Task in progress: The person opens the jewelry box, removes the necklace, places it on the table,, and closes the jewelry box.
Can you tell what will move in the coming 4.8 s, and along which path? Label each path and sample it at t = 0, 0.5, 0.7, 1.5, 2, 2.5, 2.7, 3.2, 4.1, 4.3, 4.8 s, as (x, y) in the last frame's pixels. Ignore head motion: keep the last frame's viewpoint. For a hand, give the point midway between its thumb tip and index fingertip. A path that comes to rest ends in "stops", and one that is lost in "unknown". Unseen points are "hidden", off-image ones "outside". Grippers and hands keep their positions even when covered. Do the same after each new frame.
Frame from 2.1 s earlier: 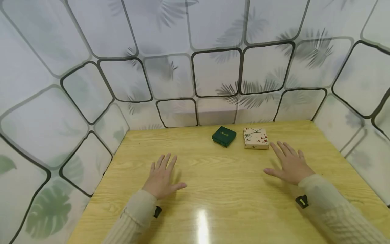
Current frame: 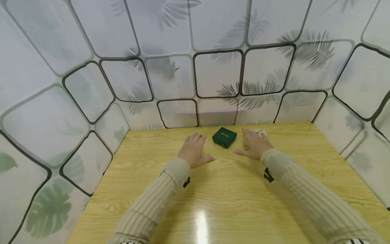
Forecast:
green jewelry box lid with gold lettering: (224, 136) (224, 136) (224, 136) (223, 134) (224, 134) (224, 134) (223, 134) (224, 135) (221, 139) (220, 141) (218, 148)
dark green jewelry box base: (224, 144) (224, 144) (224, 144) (222, 142) (222, 143) (222, 142) (221, 142) (221, 143) (220, 148) (218, 150) (218, 157)
left hand: (211, 146) (212, 143) (213, 142) (219, 142) (220, 142) (220, 143) (220, 143) (219, 144) (217, 145) (216, 146) (216, 149)
right hand: (238, 139) (231, 138) (228, 137) (226, 136) (228, 136) (226, 137) (227, 137) (227, 137) (224, 140) (223, 143) (219, 149)

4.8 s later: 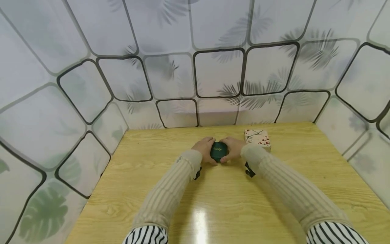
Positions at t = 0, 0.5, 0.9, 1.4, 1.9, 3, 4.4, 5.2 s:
green jewelry box lid with gold lettering: (219, 149) (218, 155) (218, 158) (217, 160) (218, 165) (218, 163) (222, 161) (222, 161)
dark green jewelry box base: (218, 159) (217, 165) (218, 168) (217, 171) (219, 178) (220, 177) (224, 175) (224, 175)
left hand: (216, 150) (217, 157) (217, 160) (215, 161) stops
right hand: (219, 150) (218, 156) (218, 158) (220, 158) (226, 152) (225, 165) (229, 164) (228, 163)

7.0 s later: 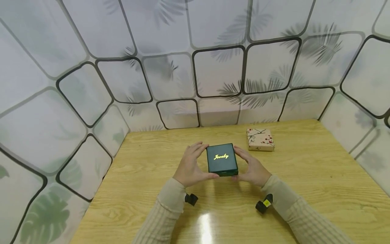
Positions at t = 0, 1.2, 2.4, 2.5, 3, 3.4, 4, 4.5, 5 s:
green jewelry box lid with gold lettering: (222, 158) (197, 154) (158, 157) (154, 158) (149, 164) (149, 166) (149, 170) stops
dark green jewelry box base: (225, 174) (227, 162) stops
left hand: (213, 159) (188, 155) (148, 162) (144, 163) (140, 169) (140, 171) (142, 175) stops

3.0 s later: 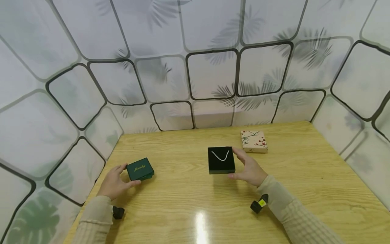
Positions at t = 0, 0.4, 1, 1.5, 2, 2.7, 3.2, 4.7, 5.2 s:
green jewelry box lid with gold lettering: (140, 169) (140, 170) (141, 175) (140, 176) stops
dark green jewelry box base: (221, 163) (221, 162) (221, 162) (221, 162) (221, 163) (221, 163) (221, 163) (219, 166) (216, 170)
black foam necklace insert: (221, 159) (221, 158) (221, 158) (221, 158) (221, 159) (221, 159) (221, 159) (219, 163) (216, 168)
silver chain necklace: (222, 159) (222, 159) (222, 159) (222, 159) (222, 160) (221, 160) (221, 160) (219, 163) (217, 169)
left hand: (133, 171) (134, 173) (135, 178) (135, 182) (134, 180) (155, 167) (172, 164) (212, 165) (211, 168)
right hand: (229, 161) (229, 160) (230, 160) (230, 160) (229, 161) (229, 161) (229, 161) (227, 164) (224, 167)

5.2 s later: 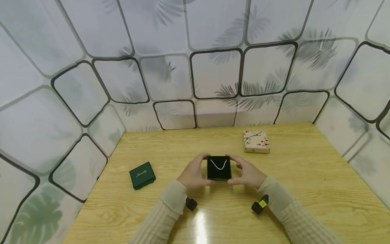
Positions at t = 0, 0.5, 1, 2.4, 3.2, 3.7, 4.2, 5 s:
dark green jewelry box base: (219, 169) (219, 173) (218, 174) hidden (216, 177) (217, 178) stops
black foam necklace insert: (219, 167) (219, 170) (218, 172) (214, 175) (214, 174) (216, 176) stops
right hand: (226, 167) (225, 165) (218, 164) (214, 171) (213, 168) stops

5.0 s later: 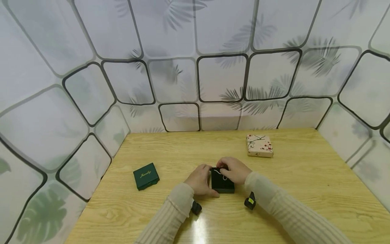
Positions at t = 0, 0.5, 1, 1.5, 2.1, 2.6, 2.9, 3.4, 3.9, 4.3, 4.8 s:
black foam necklace insert: (222, 178) (222, 177) (223, 175) (221, 171) (220, 170) stops
silver chain necklace: (224, 177) (224, 177) (223, 177) (221, 175) (220, 175) (219, 174) (219, 174) (219, 173) (221, 171) (223, 168) (225, 162)
left hand: (216, 181) (216, 181) (216, 181) (216, 169) stops
right hand: (218, 168) (221, 164) (222, 165) (222, 161) (220, 159) (220, 159) (223, 160) (227, 159) (229, 158) (231, 156) (233, 153)

